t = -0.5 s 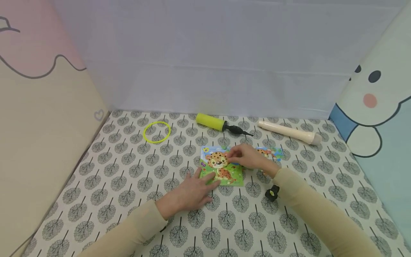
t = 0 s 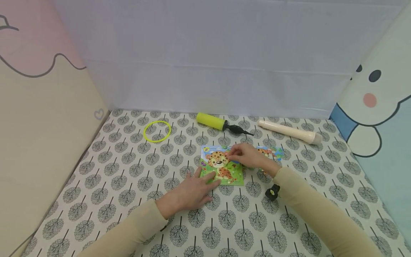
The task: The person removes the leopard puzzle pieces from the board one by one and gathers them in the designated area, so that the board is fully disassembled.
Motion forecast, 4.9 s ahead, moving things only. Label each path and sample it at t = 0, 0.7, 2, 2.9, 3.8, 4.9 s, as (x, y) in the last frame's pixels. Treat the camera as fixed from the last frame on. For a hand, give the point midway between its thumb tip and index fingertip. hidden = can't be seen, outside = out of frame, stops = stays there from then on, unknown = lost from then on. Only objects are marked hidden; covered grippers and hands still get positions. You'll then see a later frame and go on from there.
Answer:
blue and green puzzle piece: (235, 163) (255, 163) (283, 168) stops
right hand: (227, 158) (248, 156) (276, 162) (275, 160) (228, 159) (208, 169)

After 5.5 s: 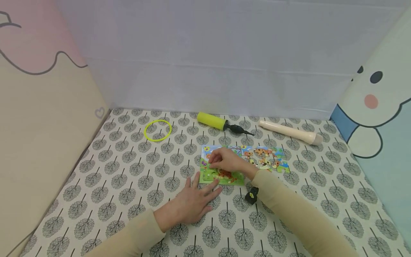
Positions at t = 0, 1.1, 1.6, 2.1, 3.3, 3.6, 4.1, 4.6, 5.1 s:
green grass corner puzzle piece: (209, 174) (248, 174) (250, 179) (250, 180) (250, 183) stops
right hand: (208, 165) (244, 164) (248, 170) (247, 171) (219, 168) (218, 173) (219, 174) (218, 171) (220, 168)

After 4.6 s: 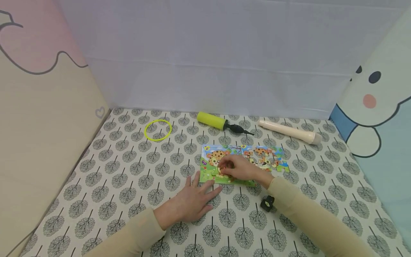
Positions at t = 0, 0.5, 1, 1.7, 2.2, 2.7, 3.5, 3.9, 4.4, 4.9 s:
leopard body puzzle piece: (223, 176) (224, 174) (244, 175) (270, 181) (270, 182) stops
right hand: (219, 170) (220, 167) (240, 168) (267, 175) (268, 177) (267, 173) (232, 171) (231, 173) (232, 172) (237, 166)

